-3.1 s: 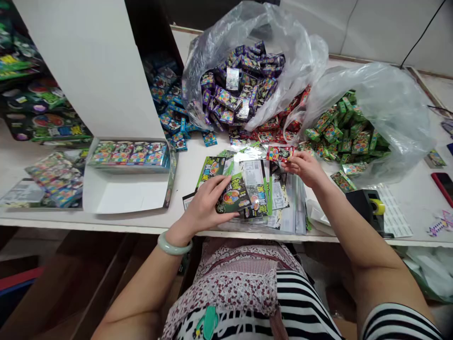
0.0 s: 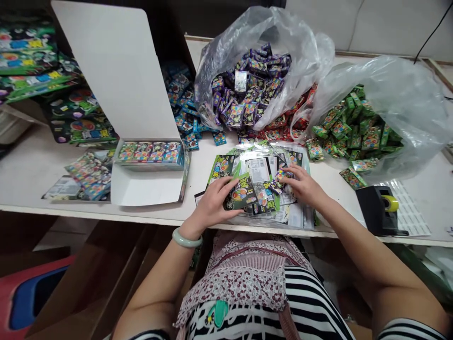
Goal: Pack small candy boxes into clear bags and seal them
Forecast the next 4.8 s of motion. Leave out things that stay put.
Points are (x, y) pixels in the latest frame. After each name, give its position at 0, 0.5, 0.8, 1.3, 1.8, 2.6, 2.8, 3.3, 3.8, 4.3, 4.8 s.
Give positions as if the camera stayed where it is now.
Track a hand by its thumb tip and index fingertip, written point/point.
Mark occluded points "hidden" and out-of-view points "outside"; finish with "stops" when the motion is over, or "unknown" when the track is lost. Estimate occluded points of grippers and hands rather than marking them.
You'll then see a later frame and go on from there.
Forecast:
green and black printed pouch: (238, 194) (238, 195) (243, 199) (245, 196) (225, 194) (231, 193) (236, 196) (237, 195) (244, 197) (252, 197) (271, 224)
purple candy packet: (281, 179) (282, 180) (270, 195) (264, 191) hidden hidden hidden hidden hidden hidden hidden
blue candy packet: (219, 138) (219, 138) (219, 138) (219, 138) (220, 138) (273, 167) (281, 175) (282, 178) (279, 190) (269, 192) hidden
left hand: (242, 208)/(241, 177) (243, 212)/(241, 180) (246, 217)/(248, 184) (251, 213)/(248, 181) (233, 216)/(219, 177) (237, 211)/(230, 178) (240, 212)/(236, 179) (241, 212)/(238, 179) (247, 216)/(248, 182) (253, 215)/(252, 181) (269, 211)/(261, 192)
right hand: (293, 183)/(281, 181) (279, 194)/(281, 173) (275, 206)/(266, 188) (262, 207)/(258, 181) (221, 144)/(224, 138) (278, 171)/(278, 171) (288, 180)/(286, 176) (281, 172)/(279, 161) (281, 205)/(275, 178) (265, 217)/(259, 181) (286, 201)/(279, 192)

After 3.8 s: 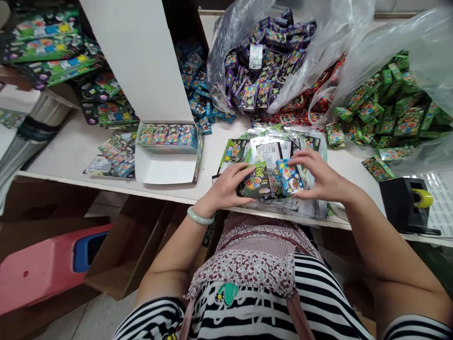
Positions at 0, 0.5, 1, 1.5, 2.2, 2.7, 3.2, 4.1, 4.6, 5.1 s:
green and black printed pouch: (253, 181) (261, 182) (278, 210) (269, 219) (273, 218) (272, 215) (273, 218) (274, 209) (275, 209) (277, 209)
blue candy packet: (289, 177) (278, 179) hidden hidden hidden hidden hidden hidden hidden hidden
white strip of sealing stickers: hidden hidden (356, 210) (356, 210) (356, 210) (356, 210) (356, 210) (363, 190) (363, 180) (361, 174)
left hand: (255, 201)/(257, 167) (261, 200)/(262, 166) (277, 196)/(270, 177) (264, 205)/(257, 182) (264, 188)/(264, 190) (272, 184)/(266, 188) (267, 197)/(269, 191) (266, 185)/(262, 182) (268, 184)/(264, 181) (271, 183)/(265, 181)
right hand: (291, 192)/(285, 164) (273, 202)/(269, 165) (296, 188)/(288, 177) (283, 203)/(280, 187) (291, 190)/(291, 184) (280, 187)/(284, 187) (283, 198)/(284, 200) (386, 201)/(387, 190) (389, 188)/(387, 185) (387, 186)/(383, 183)

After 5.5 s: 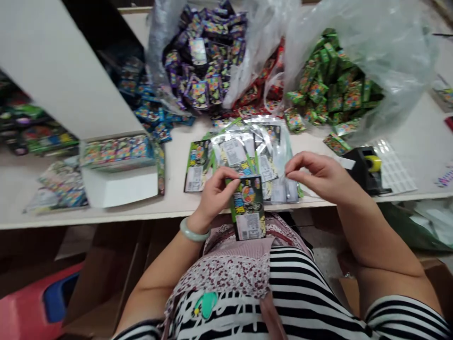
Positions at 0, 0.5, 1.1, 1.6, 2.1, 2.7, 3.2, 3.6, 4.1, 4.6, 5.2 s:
green and black printed pouch: (248, 208) (231, 209) (233, 209) (234, 211) (93, 153) (103, 149) stops
white strip of sealing stickers: (338, 162) (299, 173) (304, 188) stops
green and black printed pouch: hidden hidden hidden hidden (224, 174) (218, 173) (234, 179) (211, 162) (185, 155) (214, 196) (221, 225)
left hand: (238, 180)/(236, 180) (225, 182)/(226, 183) (235, 183)/(228, 182) (232, 216)/(237, 199) (100, 160)/(104, 144) (229, 179)/(215, 157) (242, 181)/(226, 163) (216, 172)/(219, 160) (192, 164)/(190, 146) (211, 171)/(210, 155) (213, 190)/(219, 191)
right hand: (286, 173)/(288, 173) (226, 176)/(235, 175) (230, 176)/(236, 176) (231, 183)/(236, 182) (225, 177)/(232, 176) (233, 169)/(220, 142) (236, 162)/(236, 152) (226, 169)/(232, 166) (222, 151)/(222, 117) (237, 193)/(240, 190) (252, 191)/(248, 191)

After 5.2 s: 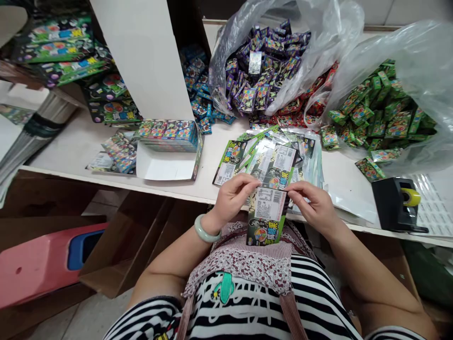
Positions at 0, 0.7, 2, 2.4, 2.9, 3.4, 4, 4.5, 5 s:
white strip of sealing stickers: (352, 203) (352, 203) hidden (346, 198) (352, 184) (350, 177) (347, 173) (344, 177) (341, 174)
green and black printed pouch: (267, 216) (258, 215) (269, 209) (287, 210) (291, 210) (286, 208) (283, 206) stops
left hand: (256, 185)/(258, 188) (260, 189)/(255, 188) (256, 186)/(255, 186) (260, 184)/(257, 181) (258, 184)/(258, 180) (258, 183)/(258, 180) (258, 182)/(255, 180) stops
right hand: (289, 194)/(284, 193) (277, 195)/(278, 194) (332, 193)/(332, 184) (367, 216)/(362, 201) (376, 192)/(372, 187) (377, 180)/(373, 179) (372, 178)/(368, 173) (362, 176)/(359, 177) (357, 179)/(355, 177)

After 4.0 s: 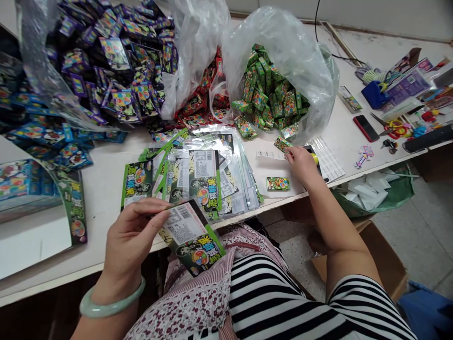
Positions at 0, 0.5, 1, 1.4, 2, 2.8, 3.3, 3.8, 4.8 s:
white strip of sealing stickers: (271, 156) (271, 159) (269, 158) (271, 158) hidden hidden (275, 184) stops
green and black printed pouch: (191, 237) (192, 236) (192, 235) (193, 238) (180, 249) (193, 238) (170, 187) (182, 207) (178, 202)
green candy packet: (282, 145) (282, 145) (282, 145) (282, 145) (282, 145) (282, 145) (274, 143) (225, 165) (206, 193)
left hand: (169, 212)/(162, 212) (169, 211)/(161, 212) (167, 211)/(161, 212) (171, 210)/(166, 210) (164, 215)/(167, 217) (181, 211)/(180, 203) (134, 192)/(120, 187) (171, 223)/(146, 192) (178, 219)/(163, 182)
right hand: (287, 155)/(284, 151) (282, 154)/(281, 156) (280, 158)/(278, 157) (283, 154)/(283, 156) (167, 211)/(181, 208) (195, 196)/(195, 194) (276, 142)/(280, 144) (238, 165)/(229, 166) (216, 205)/(191, 186)

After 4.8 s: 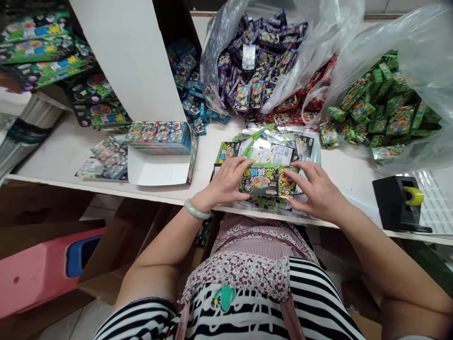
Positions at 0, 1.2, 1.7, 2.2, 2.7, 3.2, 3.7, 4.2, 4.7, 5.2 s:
green and black printed pouch: (256, 180) (241, 165) (242, 168) (247, 178) (252, 185) (251, 181) (255, 182) (248, 174) (235, 167) (225, 162)
red candy packet: hidden (292, 104) (291, 146) (292, 160) (280, 182) (287, 171) (283, 183) hidden hidden hidden
purple candy packet: hidden hidden hidden hidden hidden hidden hidden hidden (256, 94) (268, 126)
left hand: (250, 194)/(254, 161) (240, 182)/(233, 148) (241, 185)/(234, 151) (246, 196)/(244, 161) (247, 202)/(249, 167) (247, 201)/(248, 164) (252, 201)/(250, 163) (249, 192)/(242, 155) (239, 184)/(225, 147) (232, 181)/(216, 145)
right hand: (288, 197)/(279, 172) (288, 103)/(296, 99) (297, 153)/(293, 151) (292, 174)/(286, 149) (286, 194)/(272, 173) (287, 186)/(277, 162) (276, 196)/(272, 168) (265, 170)/(260, 156) (252, 100)/(258, 78) (266, 129)/(268, 125)

